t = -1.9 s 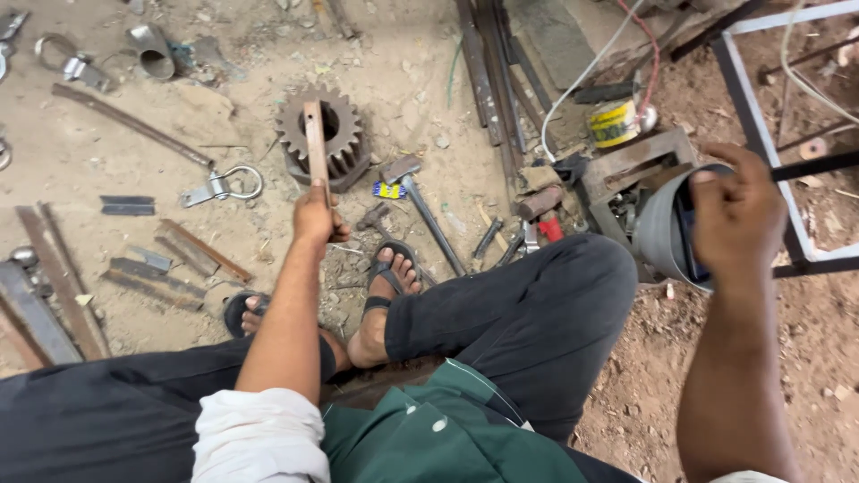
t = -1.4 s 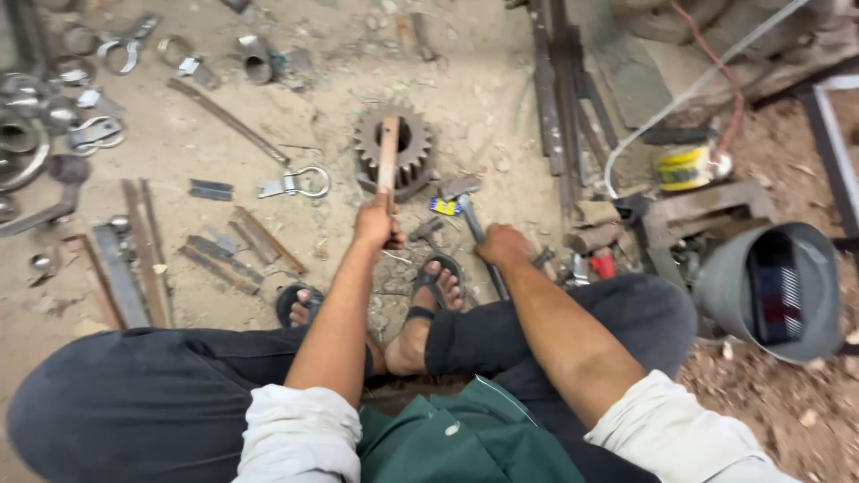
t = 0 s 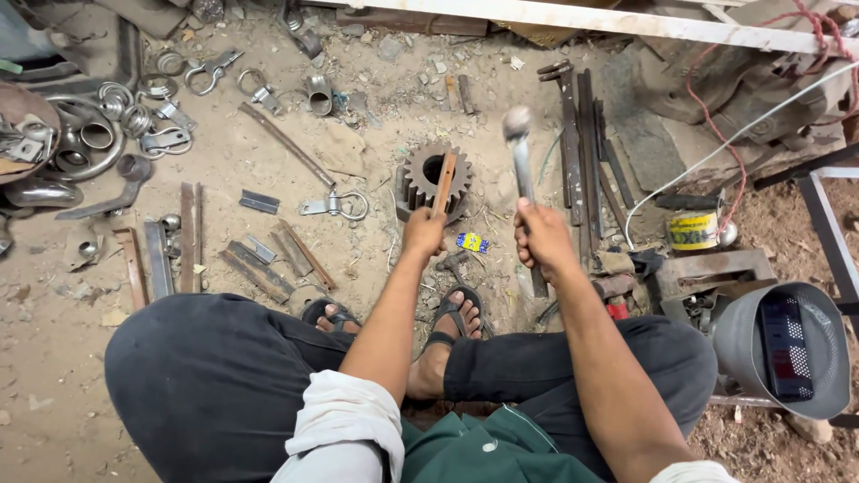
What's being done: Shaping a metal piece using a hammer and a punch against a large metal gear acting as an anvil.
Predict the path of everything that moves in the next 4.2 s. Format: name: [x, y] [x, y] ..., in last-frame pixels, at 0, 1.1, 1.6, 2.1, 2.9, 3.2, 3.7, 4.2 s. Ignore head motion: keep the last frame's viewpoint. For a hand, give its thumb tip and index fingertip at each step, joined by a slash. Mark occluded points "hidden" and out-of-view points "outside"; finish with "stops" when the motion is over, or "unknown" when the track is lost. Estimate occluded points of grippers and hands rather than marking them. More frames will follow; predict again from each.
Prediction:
rusty angle iron piece with holes: [442, 196] [443, 194] [444, 192] [437, 190] [477, 200] [505, 196] [549, 205] [534, 187]
steel-handled hammer: [525, 185] [484, 189] [597, 158] [510, 192] [497, 223] [503, 233] [498, 202] [495, 194]
left hand: [442, 214]/[444, 221] [453, 210]/[457, 217] [451, 209]/[455, 222] [444, 209]/[449, 219] [469, 192]/[490, 210] [491, 182]/[523, 202] [527, 192]/[575, 212] [523, 192]/[563, 203]
right hand: [522, 200]/[520, 225] [488, 200]/[492, 223] [577, 188]/[543, 197] [506, 217]/[512, 226] [496, 240]/[505, 239] [494, 244]/[499, 247] [540, 266]/[547, 272] [527, 221]/[519, 204]

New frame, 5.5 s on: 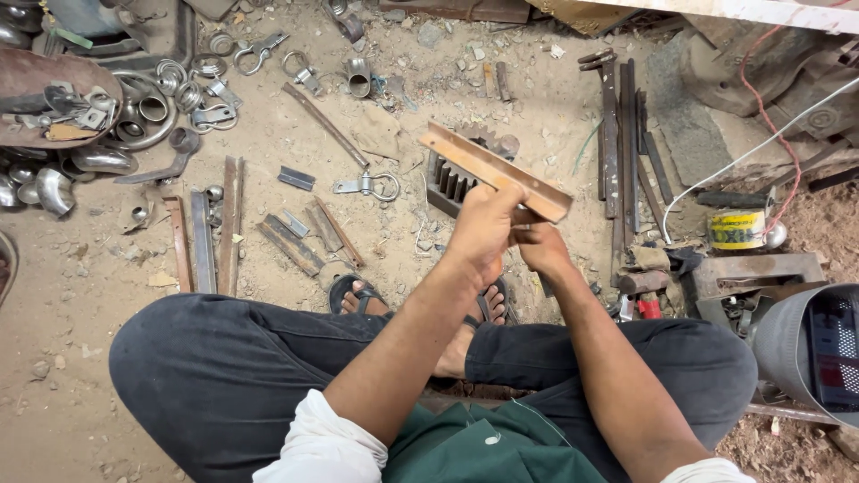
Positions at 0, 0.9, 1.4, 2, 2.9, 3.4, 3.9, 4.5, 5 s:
rusty angle iron piece with holes: [494, 170] [512, 138] [514, 135] [509, 135] [466, 171] [471, 174] [456, 175] [475, 173] [474, 170]
steel-handled hammer: [529, 221] [527, 223] [529, 229] [529, 228] [524, 209] [642, 165] [545, 181] [523, 199] [521, 200]
left hand: [518, 188]/[533, 191] [485, 155]/[513, 142] [480, 151]/[508, 143] [486, 148]/[507, 127] [466, 189]/[474, 198] [469, 191]/[475, 212] [457, 192]/[467, 211] [461, 175]/[492, 176] [458, 171]/[490, 174]
right hand: [521, 234]/[518, 224] [509, 222]/[522, 219] [506, 224]/[521, 221] [511, 224]/[524, 216] [515, 225]/[517, 236] [594, 200]/[579, 199] [541, 204]/[543, 224] [525, 216]/[532, 224] [519, 218]/[528, 231]

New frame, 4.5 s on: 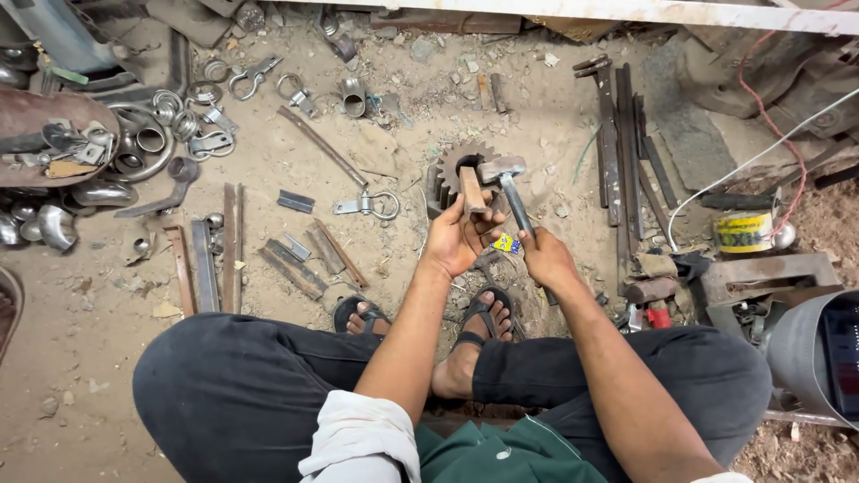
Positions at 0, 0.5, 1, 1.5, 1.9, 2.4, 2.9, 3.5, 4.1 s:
rusty angle iron piece with holes: [471, 192] [471, 188] [463, 190] [444, 194] [464, 173] [474, 190] [456, 182] [481, 196] [484, 202]
steel-handled hammer: [519, 215] [518, 215] [521, 218] [520, 218] [550, 210] [560, 211] [552, 204] [534, 217] [527, 215]
left hand: [457, 194]/[488, 194] [455, 191]/[487, 192] [479, 208]/[494, 219] [452, 198]/[473, 210] [480, 184]/[489, 200] [477, 194]/[463, 156] [449, 206]/[434, 195] [466, 210]/[484, 206] [473, 212]/[494, 210]
right hand: [523, 232]/[530, 239] [517, 234]/[526, 246] [519, 233]/[527, 246] [518, 235]/[527, 244] [548, 228]/[547, 234] [556, 229]/[552, 235] [550, 226]/[553, 224] [528, 226]/[530, 225] [521, 234]/[529, 215]

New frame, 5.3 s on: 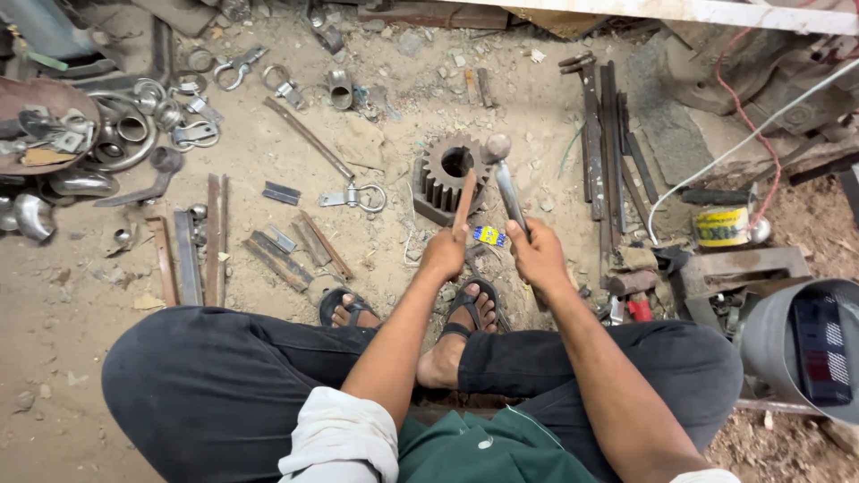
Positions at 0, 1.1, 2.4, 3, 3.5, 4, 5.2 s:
rusty angle iron piece with holes: [462, 211] [454, 206] [449, 226] [443, 214] [440, 207] stops
steel-handled hammer: [514, 208] [528, 169] [491, 214] [515, 189] [490, 198] [511, 177] [518, 195]
left hand: [461, 221]/[460, 243] [457, 223]/[449, 239] [451, 232]/[438, 259] [450, 234]/[434, 232] [440, 229]/[426, 224] [426, 223]/[416, 215] [430, 224]/[421, 219]
right hand: [508, 224]/[511, 239] [528, 197]/[516, 220] [492, 222]/[498, 246] [516, 206]/[513, 230] [489, 208]/[492, 230] [510, 203]/[509, 222] [513, 213]/[517, 234]

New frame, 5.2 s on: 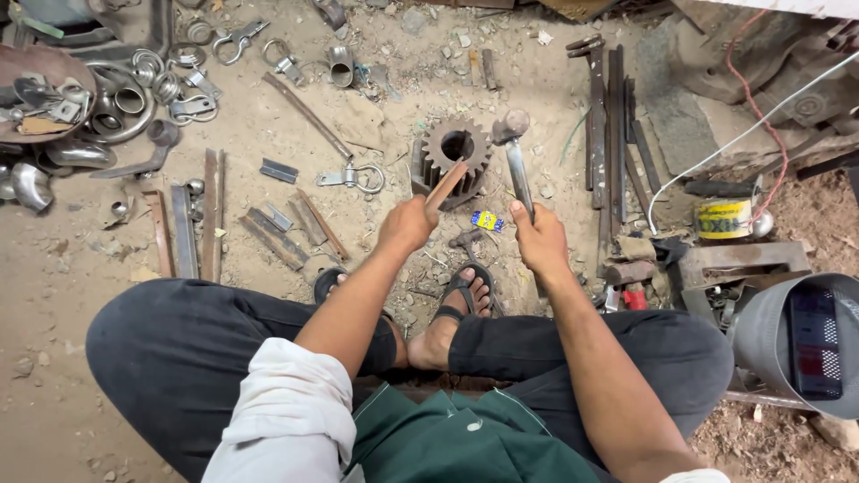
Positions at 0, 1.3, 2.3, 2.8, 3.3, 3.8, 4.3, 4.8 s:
rusty angle iron piece with holes: [439, 193] [443, 194] [446, 209] stops
steel-handled hammer: [521, 185] [502, 201] [512, 201] [511, 201] [511, 202] [499, 164] [487, 167] [481, 197]
left hand: [432, 212]/[422, 208] [423, 213]/[423, 209] [441, 201]/[456, 225] [444, 205]/[453, 223] [441, 206]/[453, 224] stops
right hand: [515, 204]/[518, 225] [503, 215]/[509, 239] [509, 209]/[512, 233] [507, 211]/[508, 231] [508, 210]/[509, 231] [502, 186]/[497, 208] [492, 191]/[486, 214] [483, 208]/[480, 228]

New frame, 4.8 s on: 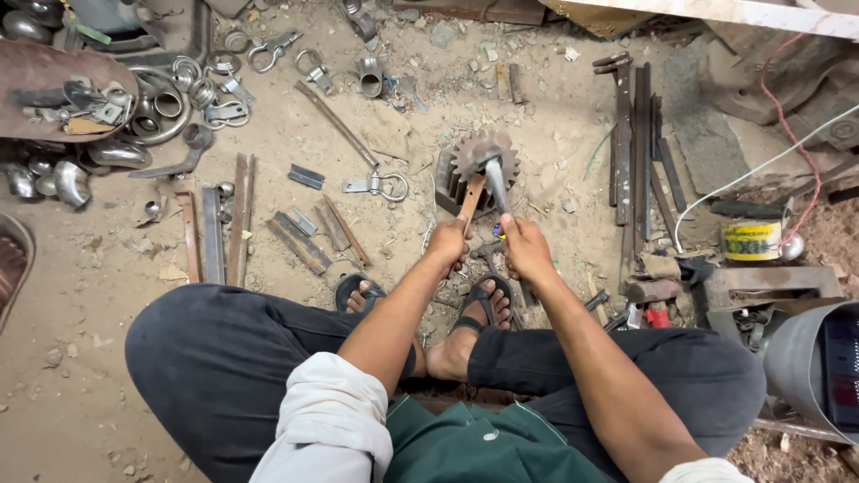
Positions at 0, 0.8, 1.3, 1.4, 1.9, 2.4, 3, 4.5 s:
rusty angle iron piece with holes: [466, 215] [468, 214] [467, 213] [465, 214] [464, 207] [449, 194] [425, 184] [435, 197]
steel-handled hammer: [503, 204] [553, 181] [528, 211] [525, 212] [524, 210] [596, 251] [536, 228] [494, 206]
left hand: [461, 213]/[468, 234] [461, 214]/[467, 236] [462, 213]/[468, 234] [462, 213]/[469, 229] [476, 214]/[469, 215] [454, 220]/[453, 210] [437, 205]/[431, 206] [448, 215]/[442, 209]
right hand: [505, 216]/[500, 235] [550, 206]/[541, 225] [525, 221]/[530, 243] [522, 223]/[529, 240] [521, 221]/[519, 240] [608, 241]/[585, 245] [539, 222]/[516, 240] [479, 231]/[495, 232]

